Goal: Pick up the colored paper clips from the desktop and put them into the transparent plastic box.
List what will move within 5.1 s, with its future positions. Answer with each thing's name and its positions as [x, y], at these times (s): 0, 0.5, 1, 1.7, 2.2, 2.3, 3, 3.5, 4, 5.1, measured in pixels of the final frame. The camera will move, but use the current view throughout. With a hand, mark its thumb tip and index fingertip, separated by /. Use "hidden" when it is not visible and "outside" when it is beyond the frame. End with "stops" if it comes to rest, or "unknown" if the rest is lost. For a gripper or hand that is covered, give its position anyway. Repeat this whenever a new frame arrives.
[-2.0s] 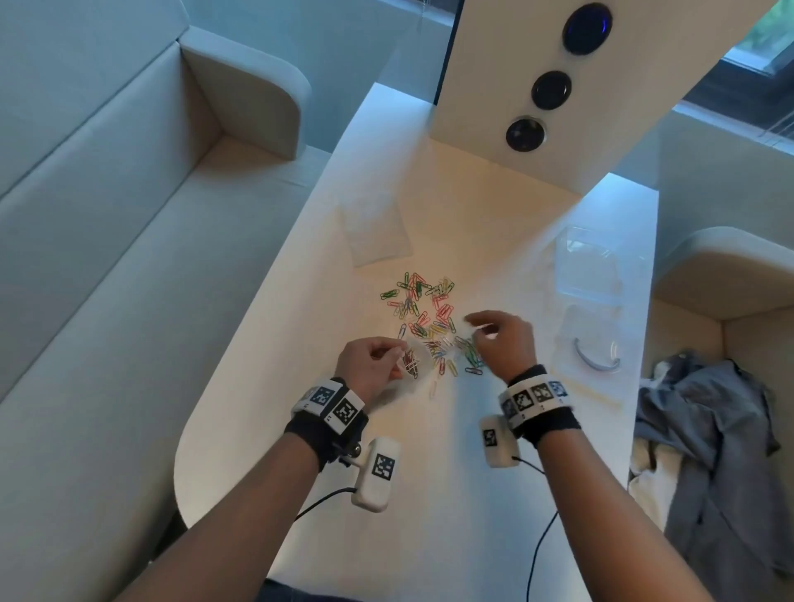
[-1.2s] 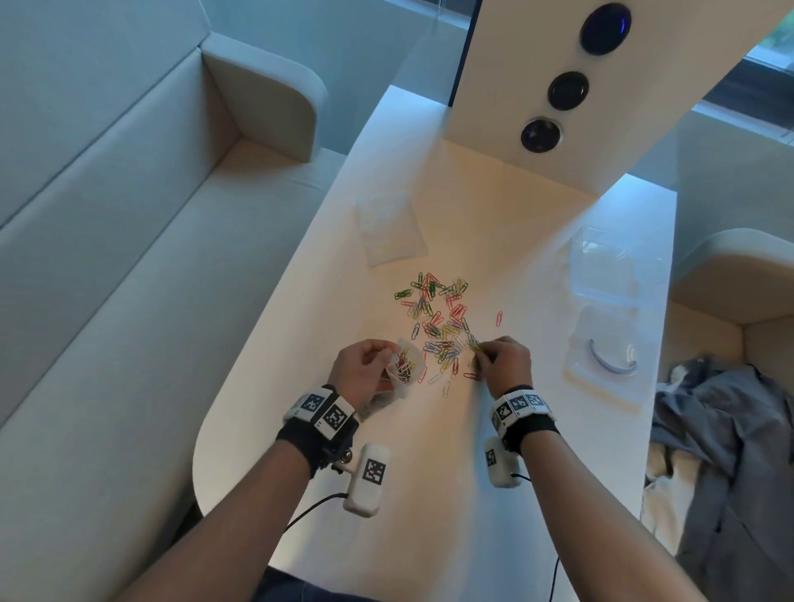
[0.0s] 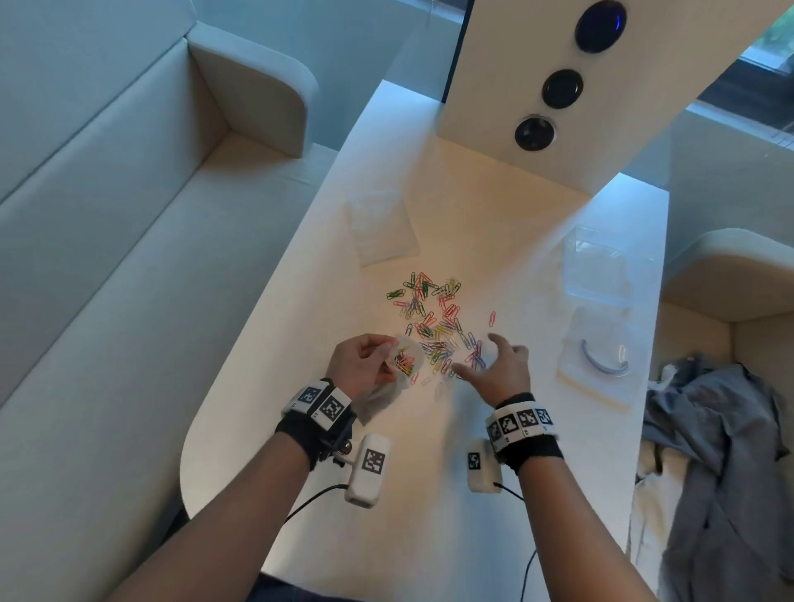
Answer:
small zip bag for paper clips: [399, 366] [378, 359] [395, 360] [394, 365] [363, 343] [357, 340] [370, 346] [400, 352] [407, 360] [351, 325]
colored paper clips: [434, 320] [434, 320] [434, 320] [434, 320] [434, 320] [417, 311] [424, 328] [436, 316] [437, 320] [407, 320]
left hand: [389, 347]/[395, 346] [368, 342]/[375, 340] [383, 346]/[389, 344] [392, 341]/[401, 340] [351, 321]/[358, 317] [343, 318]/[350, 314] [359, 330]/[367, 326] [394, 339]/[401, 337] [402, 351]/[409, 349] [340, 312]/[346, 306]
right hand: [453, 363]/[485, 338] [441, 341]/[442, 330] [459, 350]/[454, 341] [408, 356]/[401, 361] [427, 272]/[430, 265] [416, 282]/[433, 272] [437, 309]/[433, 308] [417, 344]/[413, 338] [421, 357]/[415, 351] [409, 289]/[426, 273]

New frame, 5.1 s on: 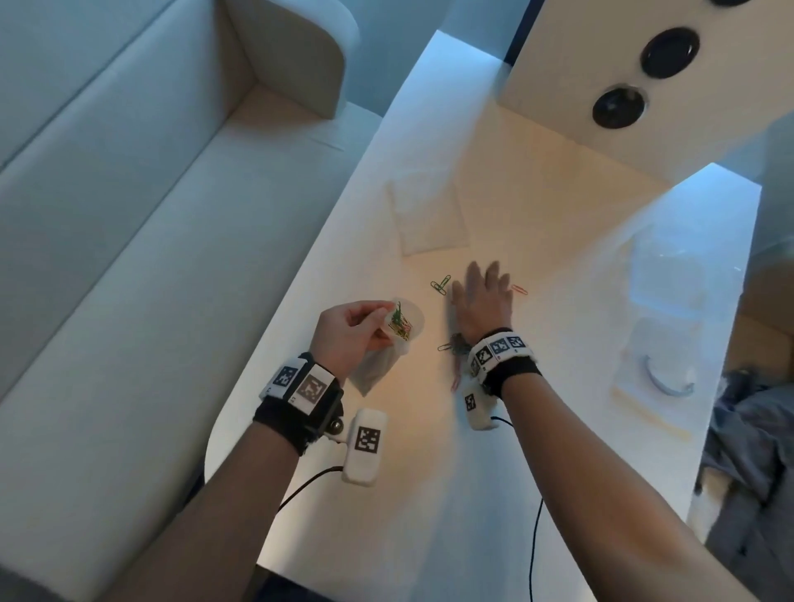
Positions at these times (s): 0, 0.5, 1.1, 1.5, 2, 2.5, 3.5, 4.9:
small zip bag for paper clips: [395, 330] [409, 340] [432, 352] [453, 363] [451, 367] [415, 363] [438, 379] [406, 361]
colored paper clips: [454, 325] [462, 343] [476, 349] [476, 335] [474, 334] [475, 355] [490, 383] [479, 383]
left hand: [383, 314]/[390, 308] [393, 329]/[401, 324] [424, 342]/[430, 338] [449, 351]/[453, 346] [444, 349]/[458, 344] [392, 339]/[409, 337] [423, 362]/[439, 359] [392, 344]/[405, 339]
right hand: [456, 286]/[474, 268] [477, 353]/[467, 324] [506, 342]/[497, 330] [466, 363]/[457, 344] [466, 363]/[457, 358] [495, 283]/[500, 274] [506, 365]/[507, 356] [480, 354]/[477, 321]

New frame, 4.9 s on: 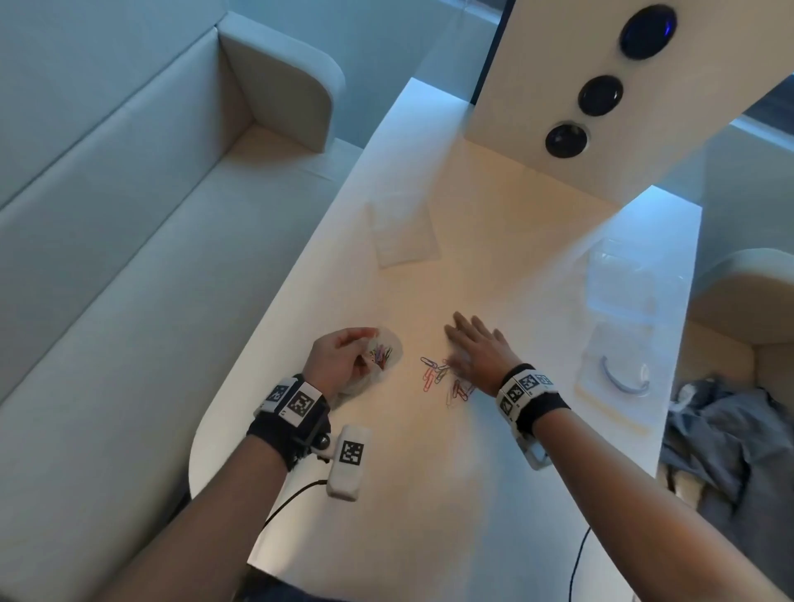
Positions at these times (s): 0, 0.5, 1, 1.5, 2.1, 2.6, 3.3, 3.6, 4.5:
small zip bag for paper clips: [378, 356] [411, 377] [409, 389] [427, 393] [432, 392] [430, 395] [383, 380] [372, 376] [415, 392]
colored paper clips: [447, 377] [448, 378] [452, 385] [449, 386] [447, 376] [448, 374] [446, 376] [435, 362] [422, 388]
left hand: [366, 342]/[377, 336] [402, 363]/[413, 360] [400, 372]/[412, 369] [423, 380]/[433, 376] [426, 382]/[436, 377] [426, 383]/[437, 378] [372, 362]/[384, 355] [362, 359]/[373, 352] [413, 373]/[423, 371]
right hand: [451, 355]/[448, 326] [463, 397]/[458, 380] [483, 385]/[484, 378] [443, 396]/[437, 389] [445, 388]/[433, 386] [442, 393]/[436, 395] [437, 407]/[481, 366] [426, 372]/[433, 352] [431, 393]/[426, 388]

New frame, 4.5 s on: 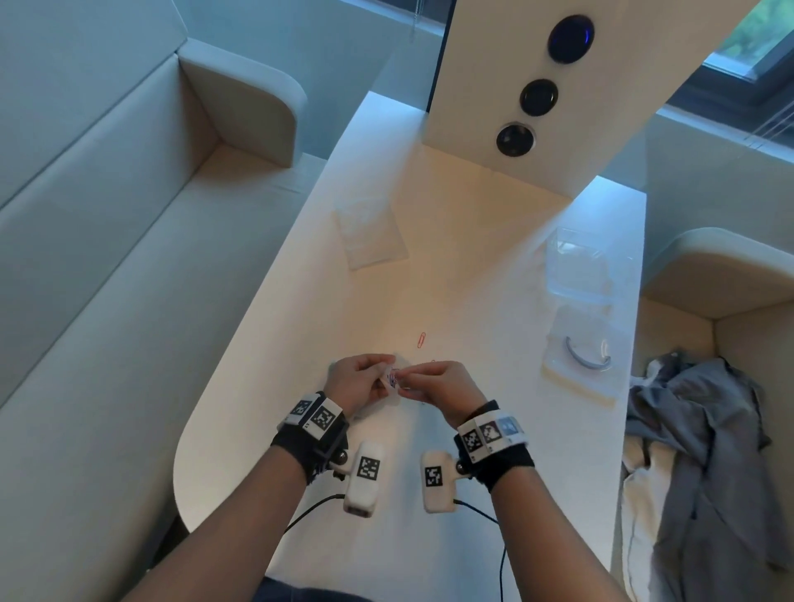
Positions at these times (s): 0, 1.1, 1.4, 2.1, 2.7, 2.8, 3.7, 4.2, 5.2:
small zip bag for paper clips: [388, 382] [358, 374] [356, 377] [361, 394] [375, 393] [379, 393] [362, 392] [342, 388] [348, 390]
colored paper clips: [395, 377] [363, 365] [358, 373] [362, 391] [375, 391] [381, 392] [367, 385] [345, 381] [351, 386]
left hand: [386, 365]/[395, 361] [347, 358]/[357, 352] [344, 365]/[353, 358] [347, 380]/[358, 374] [364, 384]/[374, 377] [371, 384]/[381, 377] [352, 377]/[361, 371] [332, 375]/[340, 367] [341, 377]/[347, 370]
right hand: [403, 380]/[399, 377] [410, 352]/[409, 334] [407, 411]/[402, 374] [437, 390]/[431, 388] [429, 374]/[425, 368] [406, 384]/[404, 376] [428, 419]/[473, 398] [386, 372]/[420, 348] [421, 355]/[422, 352]

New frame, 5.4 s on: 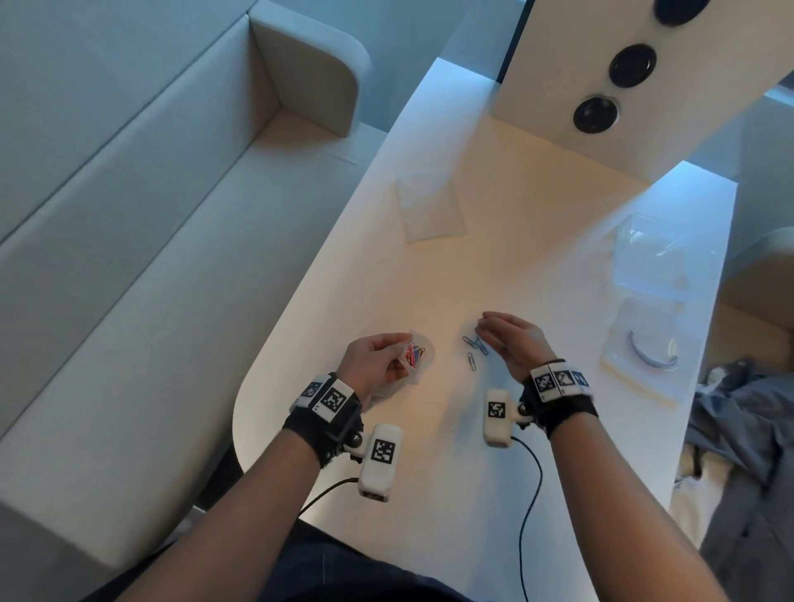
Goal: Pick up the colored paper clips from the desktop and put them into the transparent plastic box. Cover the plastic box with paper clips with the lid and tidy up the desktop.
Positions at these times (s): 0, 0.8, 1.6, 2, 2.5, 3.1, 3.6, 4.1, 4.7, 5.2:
small zip bag for paper clips: [412, 357] [429, 362] [420, 361] [417, 363] [414, 363] [415, 361] [421, 360] [453, 377] [464, 389] [464, 387]
colored paper clips: [414, 355] [433, 358] [422, 356] [418, 360] [417, 360] [417, 358] [422, 358] hidden hidden [463, 390]
left hand: [406, 345]/[411, 340] [424, 346]/[434, 341] [410, 350]/[418, 343] [405, 354]/[412, 346] [406, 354]/[413, 348] [408, 348]/[414, 343] [413, 350]/[420, 344] [450, 359]/[457, 354] [456, 373]/[470, 370] [470, 408]/[458, 378]
right hand: [483, 324]/[482, 319] [446, 343]/[444, 341] [468, 360]/[471, 346] [473, 354]/[469, 354] [472, 360]/[471, 354] [468, 335]/[471, 343] [457, 352]/[457, 359] [460, 358]/[462, 369] [475, 388]/[487, 377] [494, 371]/[479, 365]

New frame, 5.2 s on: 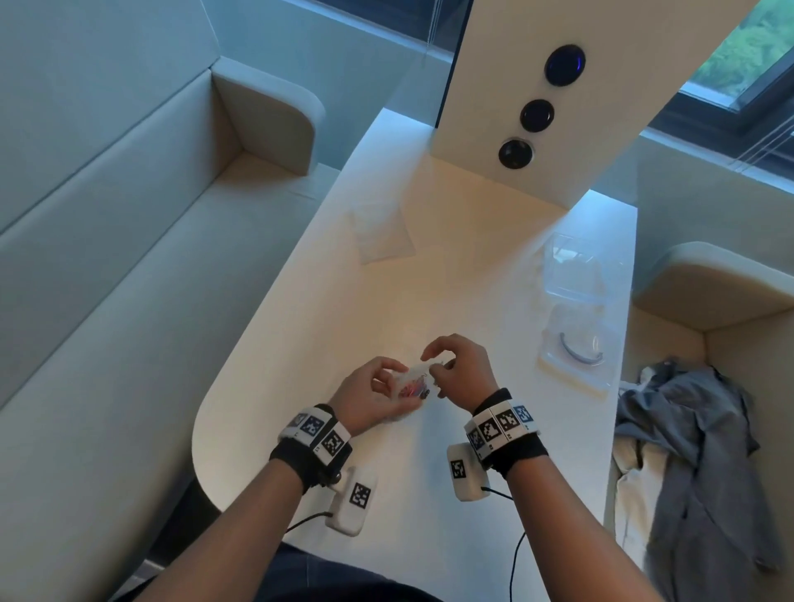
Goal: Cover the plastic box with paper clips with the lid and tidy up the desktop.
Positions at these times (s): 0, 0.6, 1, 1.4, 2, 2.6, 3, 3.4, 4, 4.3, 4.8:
small zip bag for paper clips: [413, 384] [421, 376] [405, 382] [391, 380] [370, 359] stops
colored paper clips: [413, 389] hidden hidden hidden [368, 364] stops
empty clear plastic bag: [381, 232] [381, 232] [381, 232] [381, 232] [381, 232] [376, 240] [363, 258] [459, 344] [474, 383] stops
transparent plastic box: [576, 268] [576, 268] [576, 268] [576, 268] [576, 268] [561, 260] [464, 306] [459, 374] stops
clear lid with gray handle: [577, 343] [577, 343] [577, 343] [577, 343] [577, 343] [577, 343] [577, 343] [577, 343] [577, 343] [584, 345] [559, 318]
left hand: [417, 399]/[407, 375] [406, 368]/[411, 350] [413, 369]/[390, 352] [384, 366]/[355, 353] [353, 320]/[352, 314] [368, 285]/[374, 267] [362, 277]/[358, 279] [453, 369]/[453, 367] [462, 367]/[457, 367] [464, 362]/[463, 347] [449, 356]/[446, 345]
right hand: [438, 367]/[424, 362] [434, 379]/[422, 361] [408, 367]/[410, 364] [400, 362]/[401, 364] [430, 328]/[429, 330] [560, 285]/[559, 283] [470, 335]/[468, 334] [482, 389]/[489, 350] [556, 342]/[561, 342] [576, 351]/[612, 362] [591, 351]/[602, 340]

